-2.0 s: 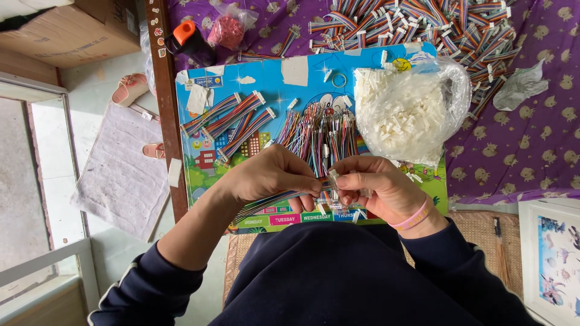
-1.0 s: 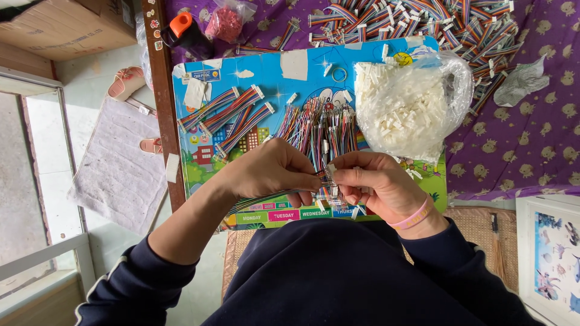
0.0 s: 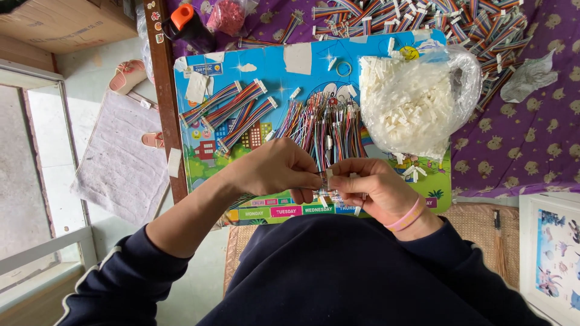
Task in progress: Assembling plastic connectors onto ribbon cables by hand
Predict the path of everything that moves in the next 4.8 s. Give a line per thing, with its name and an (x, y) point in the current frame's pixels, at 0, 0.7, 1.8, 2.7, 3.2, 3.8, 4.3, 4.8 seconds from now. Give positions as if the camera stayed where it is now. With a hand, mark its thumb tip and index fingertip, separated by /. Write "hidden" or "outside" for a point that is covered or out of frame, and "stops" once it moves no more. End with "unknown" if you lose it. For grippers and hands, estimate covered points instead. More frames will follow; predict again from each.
multicolored ribbon cable: (272, 192) (272, 188) (231, 136) stops
multicolored ribbon cable: hidden hidden hidden (319, 130) (306, 142) (316, 194) (311, 192) (298, 192)
white plastic connector: (329, 177) (326, 174) hidden (266, 132) stops
left hand: (320, 182)/(317, 193) (315, 177)/(314, 191) (257, 125)/(258, 120) (329, 157)/(321, 167) (300, 106)/(307, 119) (343, 169)/(339, 177) (340, 167)/(337, 180) (339, 159)/(340, 170)
right hand: (331, 183)/(327, 177) (324, 175)/(323, 170) (349, 142)/(341, 146) (327, 179)/(318, 185) (326, 192)/(335, 211) (339, 136)/(343, 162) (351, 139)/(346, 158) (344, 136)/(331, 147)

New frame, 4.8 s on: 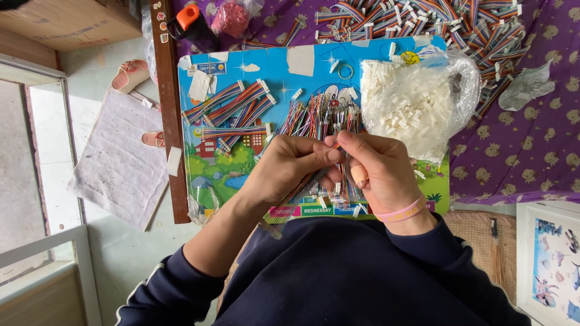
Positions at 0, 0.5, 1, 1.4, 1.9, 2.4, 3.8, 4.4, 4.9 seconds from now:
multicolored ribbon cable: (299, 188) (294, 188) (296, 199) (296, 200) (284, 194) (281, 194) (277, 192) (274, 183) (271, 177)
white plastic connector: hidden (347, 157) (333, 162) (341, 174) (336, 177) (338, 178) (333, 174) (327, 173) (322, 161)
left hand: (340, 156)/(341, 167) (326, 167)/(330, 173) (326, 184)/(330, 189) (333, 190)/(336, 192) (326, 190)/(324, 193) (327, 189)/(327, 192) (325, 181)/(321, 191) (310, 179)/(312, 195) (313, 166)/(310, 185)
right hand: (345, 134)/(333, 145) (349, 163)/(339, 149) (341, 164)/(330, 150) (334, 182)/(324, 169) (344, 181)/(334, 173) (346, 182)/(334, 172) (334, 178)/(331, 171) (325, 175)/(324, 171) (322, 165)/(320, 162)

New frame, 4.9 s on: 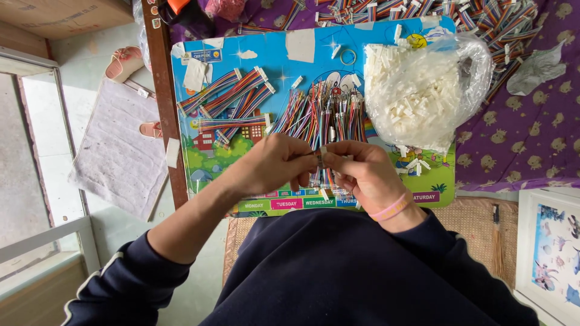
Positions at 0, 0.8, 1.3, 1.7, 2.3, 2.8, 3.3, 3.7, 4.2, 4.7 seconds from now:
multicolored ribbon cable: (270, 172) (229, 123) stops
multicolored ribbon cable: hidden (325, 145) (347, 114) (317, 129) (341, 103) (319, 122) (316, 190) (317, 202) (312, 205) (309, 202)
white plastic connector: (324, 154) (254, 99) stops
left hand: (315, 158)/(312, 179) (329, 149)/(320, 161) (352, 158)/(355, 178) (314, 97)/(323, 102) (344, 147)/(345, 144) (325, 105)/(335, 115) (358, 162)/(350, 175) (360, 172)/(360, 185) (359, 177)/(358, 190) (354, 172)/(354, 184)
right hand: (324, 157)/(321, 154) (325, 178)/(332, 191) (340, 169)/(341, 180) (327, 177)/(336, 197) (346, 165)/(332, 174) (334, 176)/(344, 202) (353, 137)/(346, 146) (351, 143)/(347, 158) (357, 151)/(346, 158) (362, 145)/(344, 164)

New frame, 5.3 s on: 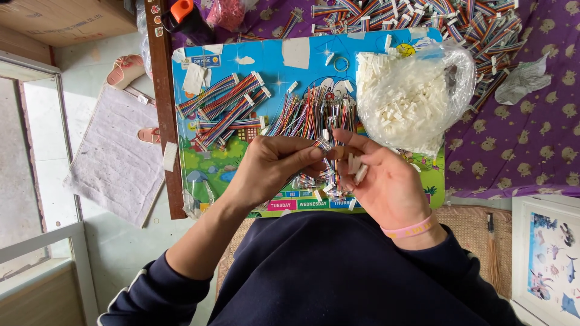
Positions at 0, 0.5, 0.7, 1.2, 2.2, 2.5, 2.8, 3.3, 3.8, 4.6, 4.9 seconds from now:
multicolored ribbon cable: (286, 179) (284, 193) (279, 192) (279, 187) (279, 190) (279, 191) (281, 189) (277, 178) (273, 175) (278, 175) (286, 166)
white plastic connector: (351, 163) (333, 172) (337, 174) (338, 174) (336, 180) (336, 176) (331, 174) (326, 178) (329, 172) (332, 171) (335, 166)
left hand: (324, 152)/(329, 161) (328, 188)/(333, 189) (327, 189)/(328, 191) (326, 186)/(327, 187) (326, 192)/(326, 194) (327, 188)/(326, 194) (326, 184)/(322, 191) (318, 180)/(316, 191) (315, 172)/(309, 188) (317, 161)/(312, 174) (322, 176)/(311, 164)
right hand: (359, 158)/(335, 135) (340, 182)/(332, 172) (344, 178)/(335, 167) (345, 176)/(335, 167) (342, 184)/(335, 175) (340, 178)/(335, 173) (331, 178)/(329, 175) (324, 180)/(324, 178) (330, 175)/(328, 172) (333, 174)/(329, 169) (338, 169)/(334, 164)

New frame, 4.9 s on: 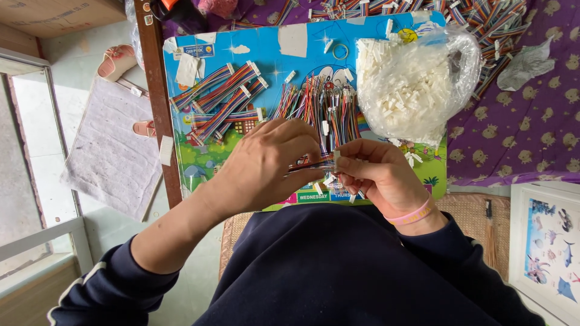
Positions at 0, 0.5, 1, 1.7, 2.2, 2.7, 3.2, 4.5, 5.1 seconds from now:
multicolored ribbon cable: (288, 169) (274, 164) (275, 157) (223, 120) stops
multicolored ribbon cable: hidden hidden hidden hidden (350, 140) (337, 110) (311, 134) (286, 168) (284, 184)
white plastic connector: (337, 160) (339, 158) (339, 157) (289, 121) (254, 96) stops
white plastic connector: hidden hidden hidden hidden hidden hidden hidden (347, 140) (344, 162)
left hand: (324, 173)/(312, 160) (333, 162)/(323, 160) (332, 160)/(324, 156) (268, 117)/(266, 115) (301, 135)/(303, 130) (349, 154)/(347, 175) (301, 79)/(314, 84) (318, 138)/(324, 146) (330, 175)/(335, 179)
right hand: (340, 163)/(336, 158) (346, 160)/(338, 158) (345, 161)/(339, 156) (360, 144)/(359, 153) (350, 180)/(367, 187) (338, 170)/(344, 180) (331, 184)/(336, 192) (349, 152)/(339, 124) (344, 166)/(333, 156)

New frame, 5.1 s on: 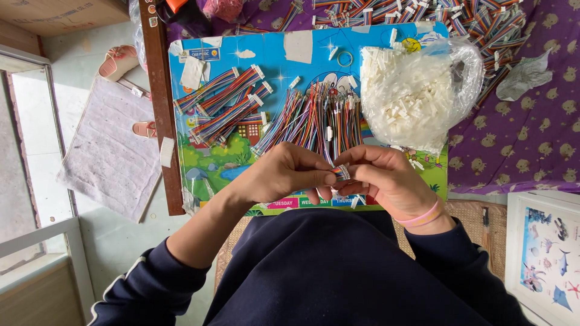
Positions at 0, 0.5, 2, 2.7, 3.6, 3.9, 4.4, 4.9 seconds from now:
multicolored ribbon cable: (292, 190) (288, 194) (283, 204) (281, 191) (236, 123) stops
multicolored ribbon cable: hidden hidden hidden hidden hidden hidden (338, 147) (331, 122)
white plastic connector: (347, 168) (342, 169) (337, 180) (336, 174) (265, 101) stops
left hand: (335, 181)/(340, 185) (329, 187)/(332, 188) (332, 197)/(328, 203) (330, 180)/(327, 197) (288, 131)/(290, 117) (319, 158)/(319, 164) (326, 163)/(330, 163) (339, 161)/(340, 174)
right hand: (348, 172)/(336, 162) (350, 172)/(340, 167) (337, 188)/(335, 186) (337, 177)/(334, 174) (318, 180)/(341, 163) (340, 164)/(340, 168) (345, 177)/(356, 175) (345, 158)/(342, 169)

